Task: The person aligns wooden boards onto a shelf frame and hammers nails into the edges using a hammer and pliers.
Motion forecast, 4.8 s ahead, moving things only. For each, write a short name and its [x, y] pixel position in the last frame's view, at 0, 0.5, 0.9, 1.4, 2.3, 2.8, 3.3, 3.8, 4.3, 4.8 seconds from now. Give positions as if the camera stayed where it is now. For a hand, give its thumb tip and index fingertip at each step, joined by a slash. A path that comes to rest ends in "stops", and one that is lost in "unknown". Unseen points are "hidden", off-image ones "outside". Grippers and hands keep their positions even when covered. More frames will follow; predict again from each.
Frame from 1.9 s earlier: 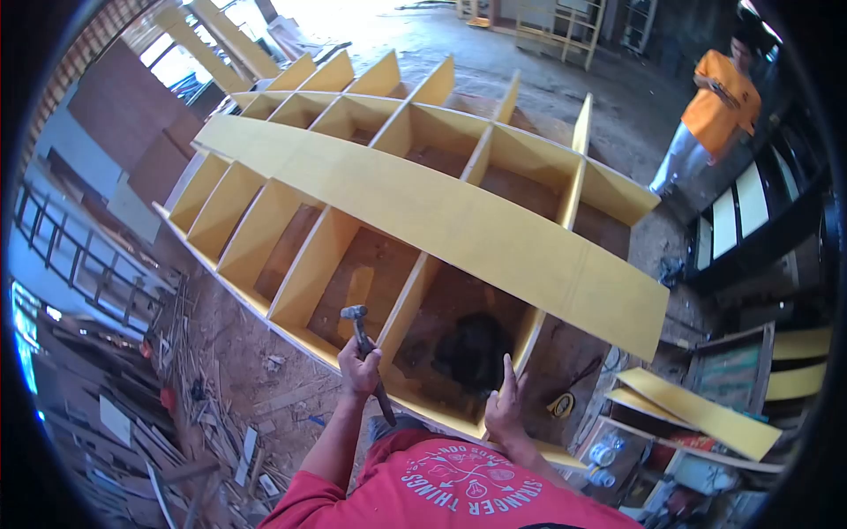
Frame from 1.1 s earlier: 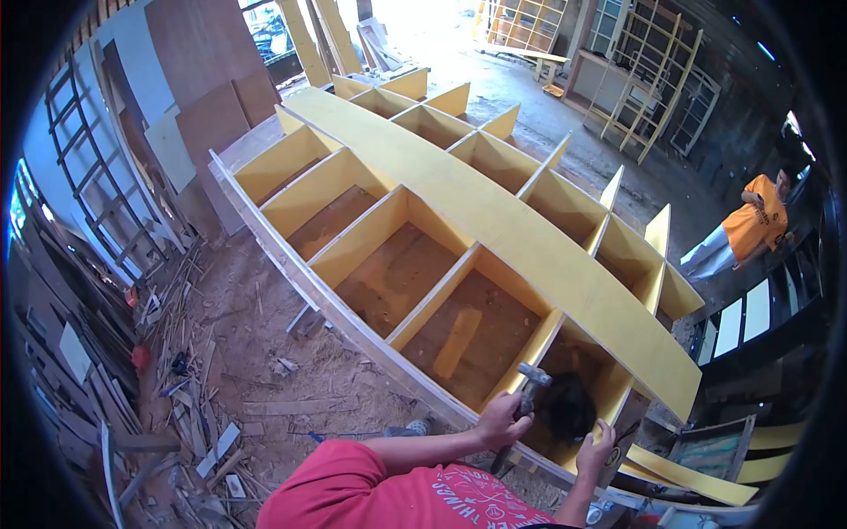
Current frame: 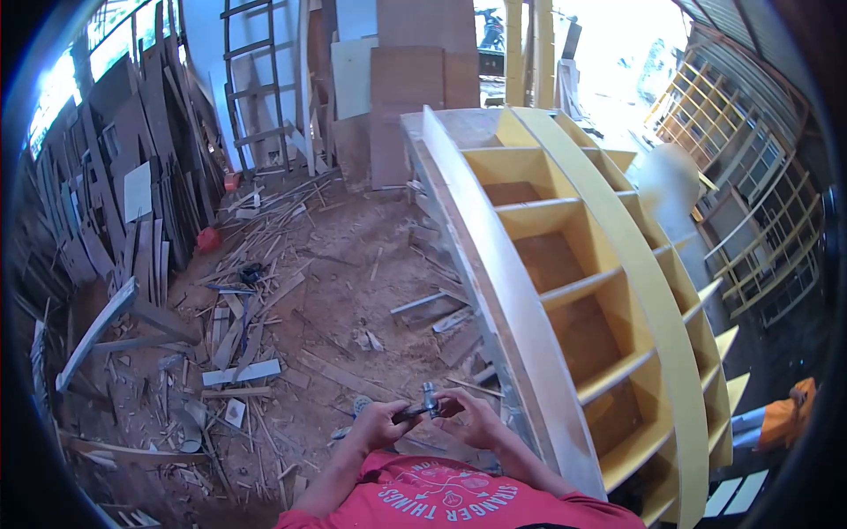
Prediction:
metal hammer: [412, 411] [323, 266] [324, 169] [345, 113] [395, 90] [410, 94] [409, 86] [400, 57] [381, 80] [385, 124]
dark pincer pliers: hidden hidden hidden [536, 119] [536, 119] [533, 115] [486, 76] [424, 44] [397, 83] [386, 170]
left hand: [420, 420]/[410, 414] [330, 279]/[329, 278] [329, 180]/[322, 184] [344, 122]/[346, 124] [396, 90]/[394, 93] [413, 94]/[409, 97] [410, 87]/[409, 89] [400, 59]/[406, 59] [375, 83]/[380, 85] [384, 127]/[385, 129]
right hand: [435, 424]/[437, 394] [331, 268]/[340, 241] [334, 165]/[335, 153] [351, 106]/[356, 103] [503, 110]/[509, 112] [528, 117]/[530, 116] [494, 77]/[491, 79] [432, 39]/[431, 45] [385, 79]/[392, 84] [376, 166]/[373, 173]

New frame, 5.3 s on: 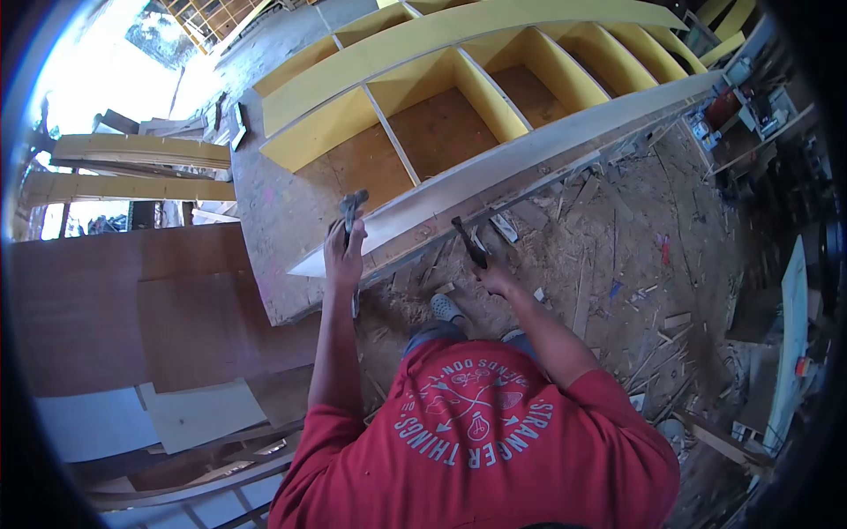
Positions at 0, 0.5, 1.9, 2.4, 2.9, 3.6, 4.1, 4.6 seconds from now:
metal hammer: [348, 238] [363, 207] stops
dark pincer pliers: [472, 247] [459, 243] [458, 243] [463, 240] [466, 232] [463, 234] [465, 242] [469, 230]
left hand: [358, 221]/[360, 218] [373, 197]/[367, 212] stops
right hand: [471, 265]/[474, 259] [459, 258]/[466, 253] [455, 254]/[458, 252] [464, 249]/[465, 243] [467, 238]/[468, 231] [469, 237]/[476, 238] [463, 248]/[467, 251] [467, 239]/[473, 229]

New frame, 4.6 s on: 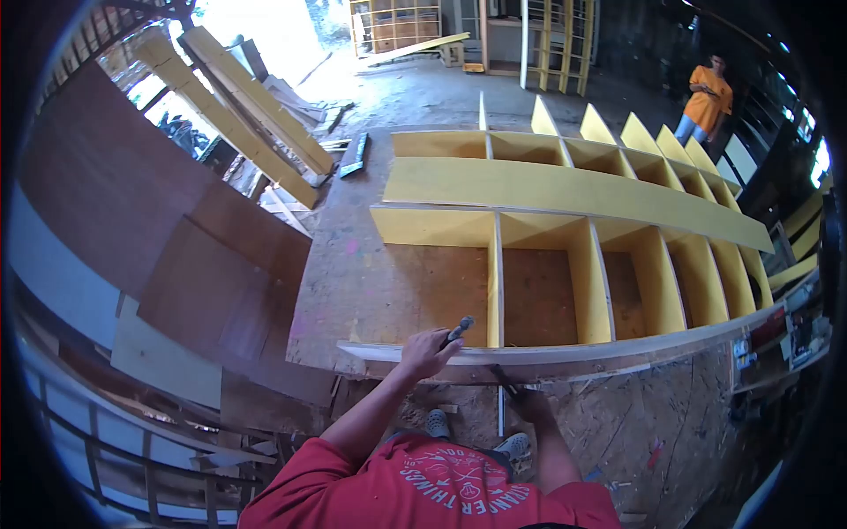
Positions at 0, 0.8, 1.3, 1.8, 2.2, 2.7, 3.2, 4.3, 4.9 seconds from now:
metal hammer: [447, 340] [423, 336] [356, 324] [379, 347] [493, 353] [551, 399] [537, 405] [522, 403] [523, 390]
dark pincer pliers: [508, 385] [472, 353] [449, 325] [445, 324] [452, 330] stops
left hand: [463, 341]/[448, 346] [443, 320]/[440, 313] [370, 309]/[374, 308] [391, 342]/[399, 345] [495, 354]/[500, 354] [490, 378]/[486, 377] [493, 371]/[491, 369] [494, 367]/[490, 361] [493, 367]/[489, 359]
right hand: [507, 400]/[515, 392] [468, 369]/[471, 367] [440, 340]/[444, 336] [441, 324]/[444, 322] [471, 407]/[467, 399] [575, 412]/[576, 409] [562, 412]/[565, 408] [543, 404]/[539, 394] [542, 400]/[539, 388]

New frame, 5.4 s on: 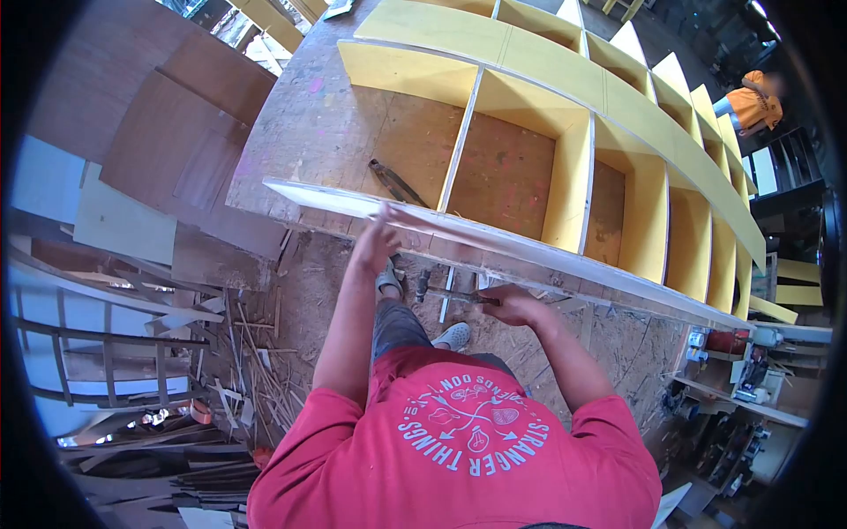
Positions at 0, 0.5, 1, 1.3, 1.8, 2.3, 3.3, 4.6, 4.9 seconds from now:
metal hammer: [458, 295] [450, 320] [441, 296] [451, 295] [431, 330] [456, 309] [452, 299] [456, 297] [456, 285]
left hand: [385, 209]/[391, 212] [384, 191]/[386, 197] [382, 190]/[384, 199] [381, 190]/[385, 198] [381, 193]/[386, 195] [432, 236]/[435, 237] [433, 236]/[432, 238] [369, 197]/[365, 200] [371, 192]/[358, 196]
right hand: [479, 311]/[478, 294] [475, 317]/[472, 305] [462, 311]/[463, 299] [471, 309]/[471, 295] [456, 340]/[454, 324] [479, 323]/[478, 309] [480, 309]/[474, 298] [480, 313]/[476, 297] [475, 301]/[472, 285]

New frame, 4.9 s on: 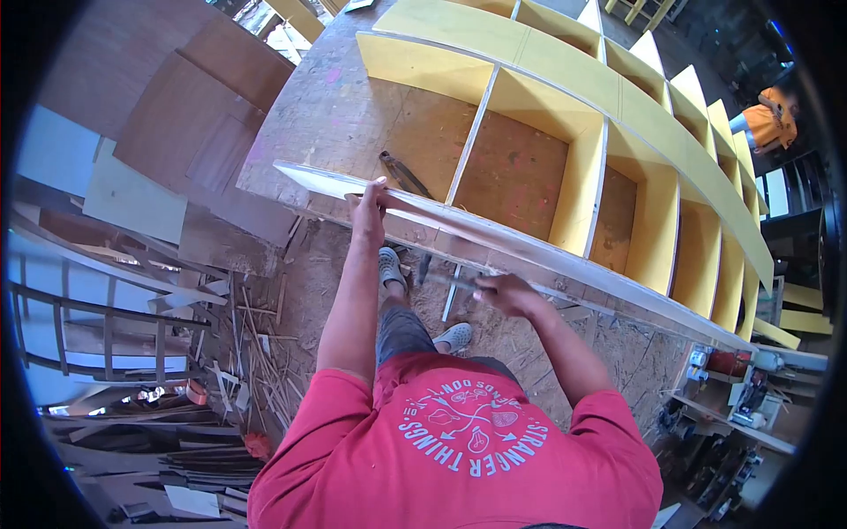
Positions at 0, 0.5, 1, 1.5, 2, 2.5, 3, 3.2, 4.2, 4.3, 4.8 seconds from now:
metal hammer: [458, 280] [457, 286] [454, 309] [461, 264] [459, 303] [466, 261] [449, 298] [463, 266] [455, 274] [451, 303] [448, 267]
right hand: [476, 298]/[475, 282] [479, 310]/[474, 296] [482, 314]/[474, 302] [481, 291]/[479, 274] [487, 305]/[477, 293] [488, 277]/[486, 262] [478, 310]/[471, 299] [482, 287]/[479, 276] [482, 288]/[477, 275] [484, 299]/[478, 290] [476, 288]/[473, 273]

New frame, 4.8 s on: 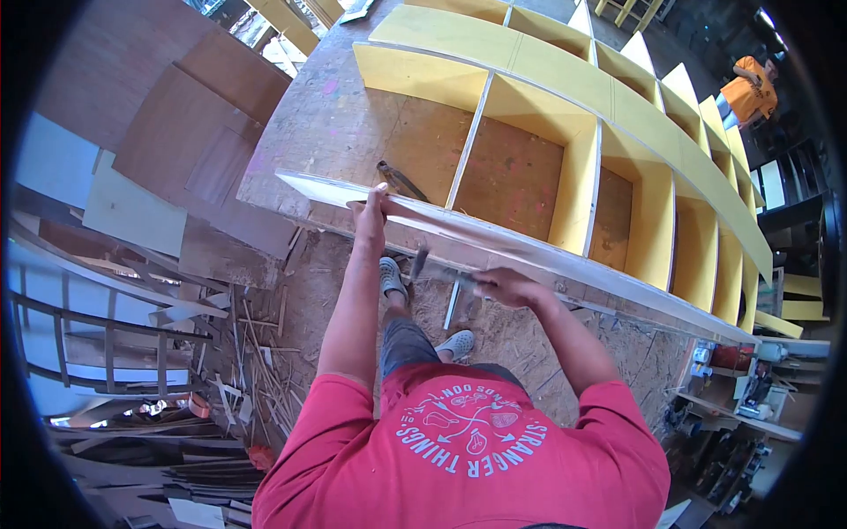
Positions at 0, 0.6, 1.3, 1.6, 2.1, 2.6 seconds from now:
metal hammer: [450, 272] [464, 263] [466, 262] [508, 271] [569, 253] [584, 295]
dark pincer pliers: [401, 183] [401, 183] [401, 183] [401, 183] [417, 195] [414, 120]
left hand: [379, 186]/[375, 193] [380, 184]/[372, 193] [379, 185]/[380, 192] [381, 164]/[348, 140] [399, 189]/[415, 181] [404, 138]/[414, 134]
right hand: [478, 292]/[474, 278] [481, 283]/[480, 272] [488, 279]/[490, 274] [512, 305]/[519, 305] [540, 254]/[537, 263] [555, 289]/[547, 289]

